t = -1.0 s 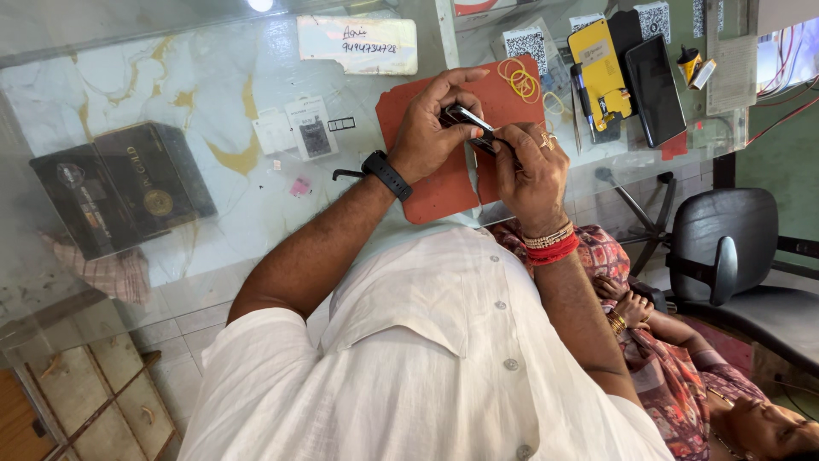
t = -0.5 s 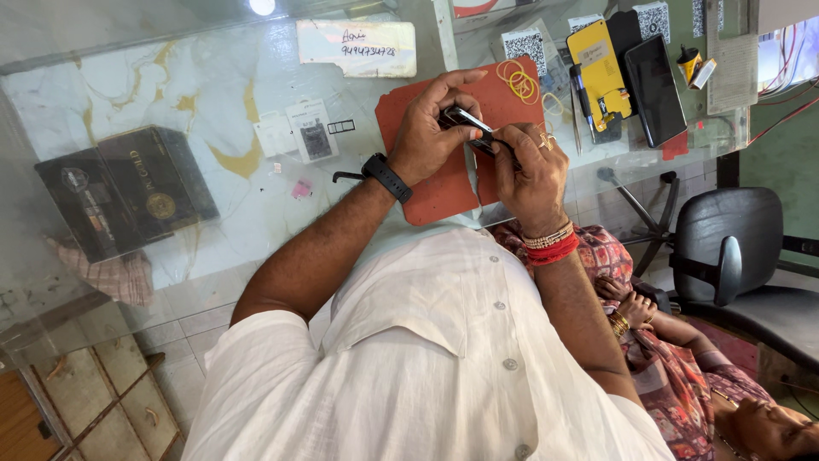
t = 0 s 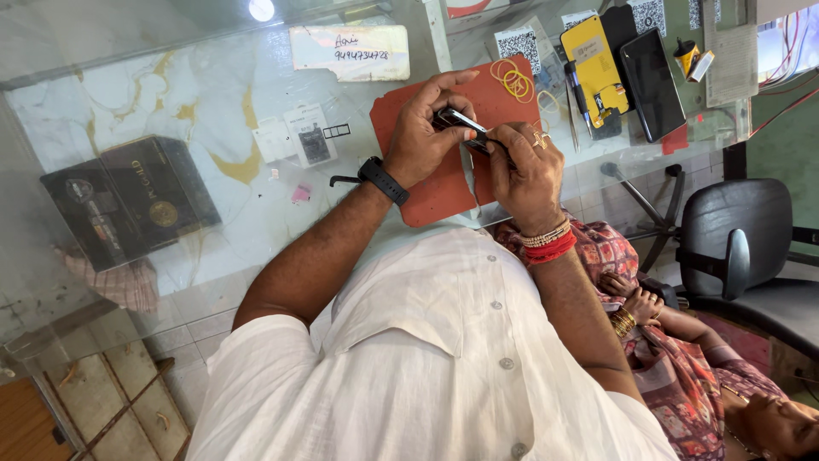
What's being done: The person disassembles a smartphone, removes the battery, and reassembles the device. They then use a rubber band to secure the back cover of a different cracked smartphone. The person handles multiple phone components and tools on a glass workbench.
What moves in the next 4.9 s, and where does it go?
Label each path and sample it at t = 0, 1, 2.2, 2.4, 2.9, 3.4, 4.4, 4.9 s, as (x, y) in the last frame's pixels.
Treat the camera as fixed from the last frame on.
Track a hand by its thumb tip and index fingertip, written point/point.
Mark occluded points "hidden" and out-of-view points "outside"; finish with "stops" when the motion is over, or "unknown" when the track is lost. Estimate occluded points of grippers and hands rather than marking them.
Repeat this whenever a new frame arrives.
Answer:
black smartphone with exposed battery: (475, 132) (476, 131) (490, 139) (497, 137) (513, 126) (510, 134) (487, 154) (483, 148)
left hand: (474, 136)/(473, 74) (474, 134)/(473, 73) (475, 131)/(474, 74) (480, 129)/(480, 72) (489, 126)/(477, 68) (494, 151)/(476, 108) (464, 134)/(473, 129) (468, 126)/(467, 130)
right hand: (492, 142)/(493, 133) (494, 141)/(495, 132) (503, 159)/(518, 126) (511, 157)/(524, 144) (540, 141)/(552, 133) (537, 159)/(534, 158) (493, 125)/(495, 115) (479, 121)/(489, 94)

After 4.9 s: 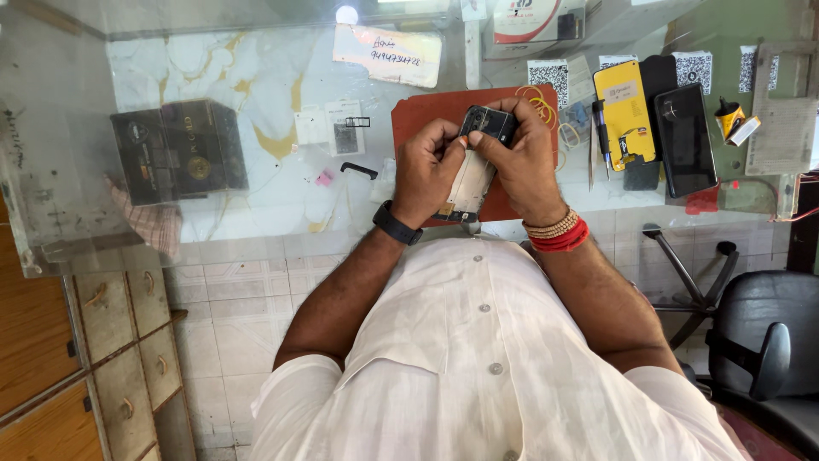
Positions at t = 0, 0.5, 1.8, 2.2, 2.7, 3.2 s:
black smartphone with exposed battery: (473, 164) (462, 164) (463, 145) (459, 150) (460, 140) (464, 150)
left hand: (463, 139)/(462, 143) (452, 141)/(452, 141) (439, 130)/(438, 134) (440, 135)/(438, 138) (441, 126)/(438, 130) (442, 133)/(442, 139)
right hand: (472, 137)/(487, 113) (495, 138)/(506, 112) (449, 202)/(483, 131) (443, 201)/(471, 130) (450, 184)/(491, 110) (454, 200)/(480, 129)

